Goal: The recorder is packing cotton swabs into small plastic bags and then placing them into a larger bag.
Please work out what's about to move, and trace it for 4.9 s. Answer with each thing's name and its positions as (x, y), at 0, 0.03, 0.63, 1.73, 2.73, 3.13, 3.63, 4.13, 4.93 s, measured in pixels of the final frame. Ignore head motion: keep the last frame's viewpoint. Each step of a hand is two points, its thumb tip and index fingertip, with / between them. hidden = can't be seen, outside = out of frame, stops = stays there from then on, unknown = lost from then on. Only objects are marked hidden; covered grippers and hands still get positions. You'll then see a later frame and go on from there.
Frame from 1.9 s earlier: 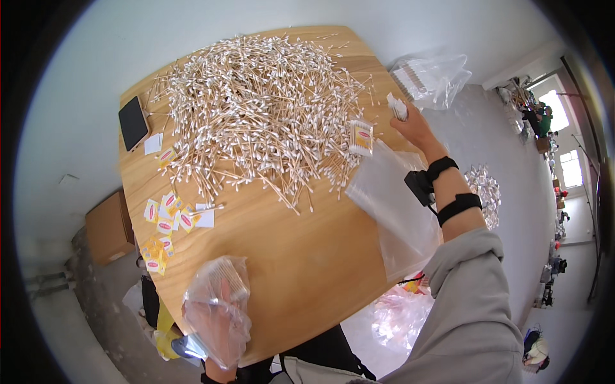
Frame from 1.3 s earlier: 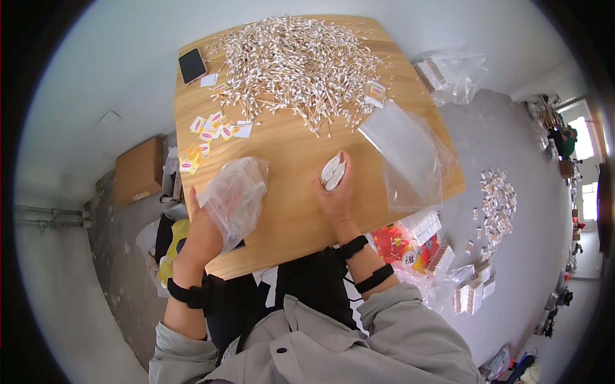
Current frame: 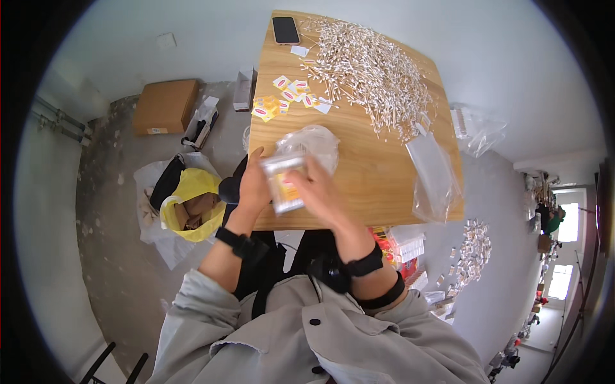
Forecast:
large clear plastic bag with swab packs: (309, 149) (311, 150) (328, 154) (322, 154) (322, 159) (318, 168) (318, 167) (317, 174) (324, 169)
small packs of cotton swabs: (285, 183) (302, 182) (333, 170) (303, 146) (295, 147) (298, 152) hidden hidden hidden
small cotton swab pack with yellow label: (420, 130) (420, 130) (420, 130) (420, 130) (420, 130) (420, 130) (420, 130) (420, 130) (433, 133)
left hand: (277, 166)/(265, 150) (287, 164)/(269, 148) (305, 166)/(303, 168) (281, 148)/(274, 134) (301, 155)/(287, 135) (287, 140)/(286, 142) (298, 176)/(302, 148) (289, 177)/(299, 152) (300, 185)/(301, 156)
right hand: (294, 175)/(297, 162) (303, 170)/(313, 154) (335, 159)/(332, 165) (302, 140)/(301, 132) (299, 151)/(300, 145) (307, 167)/(304, 157) (308, 163)/(312, 145) (414, 131)/(415, 131) (438, 132)/(434, 129)

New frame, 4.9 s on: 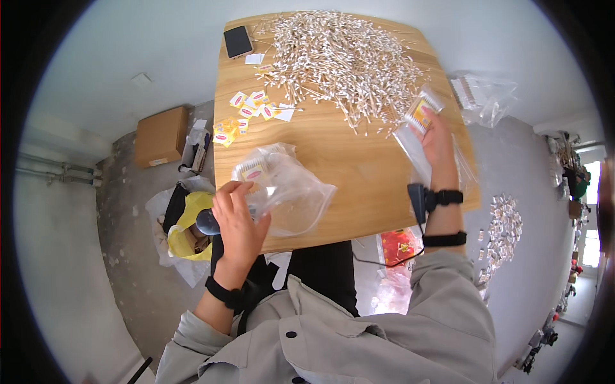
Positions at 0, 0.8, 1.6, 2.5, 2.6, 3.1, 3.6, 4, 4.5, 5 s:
large clear plastic bag with swab packs: (282, 189) (276, 181) (289, 182) (289, 177) (290, 175) (290, 168) (263, 171) (265, 171) (279, 169) (279, 171)
small cotton swab pack with yellow label: (421, 112) hidden (275, 172) (288, 162) (288, 161) (273, 160) (260, 159) (265, 151) (263, 149) hidden
left hand: (262, 210)/(251, 184) (270, 190)/(266, 183) (257, 194)/(240, 171) (274, 192)/(258, 163) (273, 191)/(258, 163) (284, 176)/(256, 145) (303, 157)/(302, 152) (310, 194)/(311, 178) (258, 171)/(227, 150) (259, 160)/(238, 146)
right hand: (427, 109)/(423, 107) (290, 174)/(294, 172) (274, 178)/(273, 164) (293, 162)/(294, 160) (290, 164)/(293, 162) (285, 163)/(283, 146) (275, 171)/(279, 150) (272, 168)/(274, 146) (270, 172)/(280, 153) (266, 165)/(271, 154)

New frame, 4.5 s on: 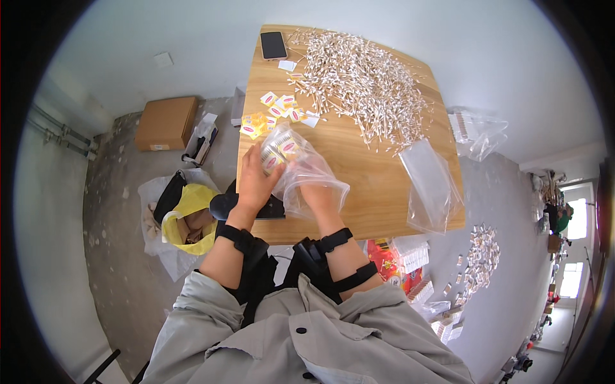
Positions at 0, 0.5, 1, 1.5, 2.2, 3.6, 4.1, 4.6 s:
large clear plastic bag with swab packs: (300, 168) (298, 170) (296, 170) (299, 186) (315, 187) (319, 182) (333, 189) (325, 191)
left hand: (281, 166)/(254, 141) (285, 155)/(261, 140) (276, 148)/(255, 135) (298, 173)/(308, 170) (310, 230)/(296, 183) (302, 178)/(294, 176) (318, 189)/(296, 162) (298, 196)/(298, 181)
right hand: (292, 168)/(302, 153) (289, 162)/(291, 154) (362, 170)/(378, 165) (306, 171)/(304, 160) (325, 187)/(324, 179) (310, 188)/(314, 182) (337, 183)/(332, 188) (315, 203)/(318, 184)

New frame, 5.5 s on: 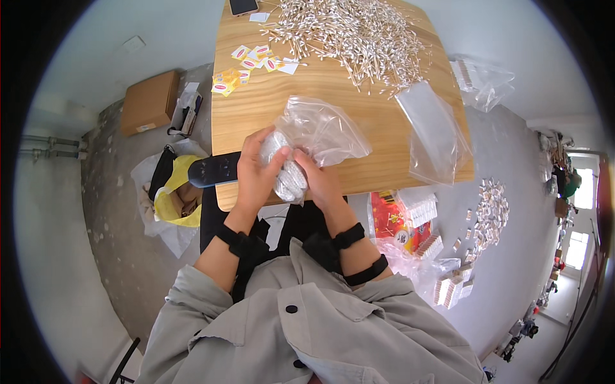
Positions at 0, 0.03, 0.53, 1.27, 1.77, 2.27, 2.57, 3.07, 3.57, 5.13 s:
large clear plastic bag with swab packs: (307, 144) (308, 144) (343, 142) (316, 143) (326, 157) (318, 156) (306, 150) (295, 143) (294, 141) (333, 158)
left hand: (291, 154)/(274, 130) (288, 149)/(272, 131) (306, 166)/(268, 151) (328, 173)/(323, 161) (328, 170)/(321, 166) (348, 209)/(353, 199) (313, 206)/(295, 173) (297, 216)/(299, 206) (291, 227)/(297, 216) (280, 156)/(276, 159)
right hand: (298, 152)/(296, 144) (296, 152)/(295, 145) (348, 144)/(336, 131) (336, 167)/(324, 153) (379, 179)/(390, 159) (308, 173)/(310, 151) (310, 134)/(299, 141) (295, 120)/(292, 121) (288, 120)/(282, 127) (330, 164)/(327, 160)

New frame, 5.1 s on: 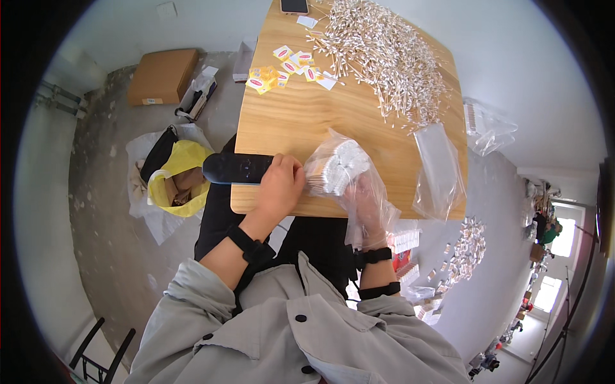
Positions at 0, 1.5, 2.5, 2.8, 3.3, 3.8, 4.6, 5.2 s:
large clear plastic bag with swab packs: (351, 180) (349, 189) (353, 185) (349, 191) (348, 188) (347, 189) (332, 178) (324, 167)
left hand: (302, 168)/(297, 169) (314, 155)/(303, 164) (326, 169)/(321, 174) (322, 152)/(312, 156) (315, 145)/(318, 155) (312, 180)/(311, 184) (286, 172)/(280, 163) (333, 236)/(352, 213)
right hand: (345, 185)/(342, 179) (341, 173)/(347, 159) (356, 175)/(372, 160) (338, 175)/(354, 160) (335, 173)/(352, 155) (340, 168)/(356, 155) (341, 174)/(345, 161) (328, 179)/(332, 165)

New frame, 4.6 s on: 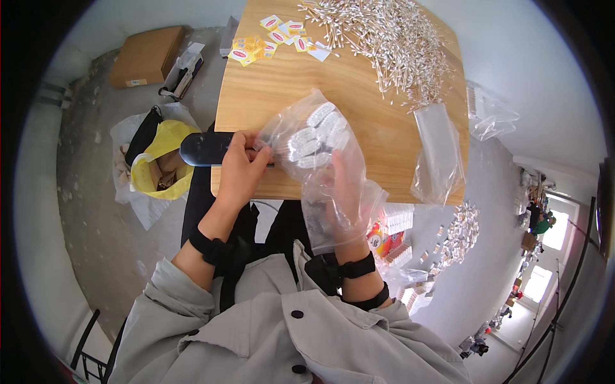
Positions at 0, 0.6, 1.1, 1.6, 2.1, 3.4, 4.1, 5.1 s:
large clear plastic bag with swab packs: (324, 158) (314, 146) (308, 139) (312, 132) (330, 140) (355, 161) (353, 145) (303, 134)
left hand: (272, 151)/(266, 141) (324, 223)/(345, 199) (342, 225)/(346, 220) (306, 198)/(323, 174) (342, 203)/(367, 183) (339, 150)/(334, 131) (292, 147)/(292, 114) (306, 152)/(300, 118)
right hand: (334, 154)/(338, 139) (319, 160)/(324, 144) (307, 118)/(299, 116) (303, 115)/(304, 109) (307, 132)/(309, 121) (355, 155)/(344, 143) (420, 153)/(415, 136) (317, 140)/(340, 124)

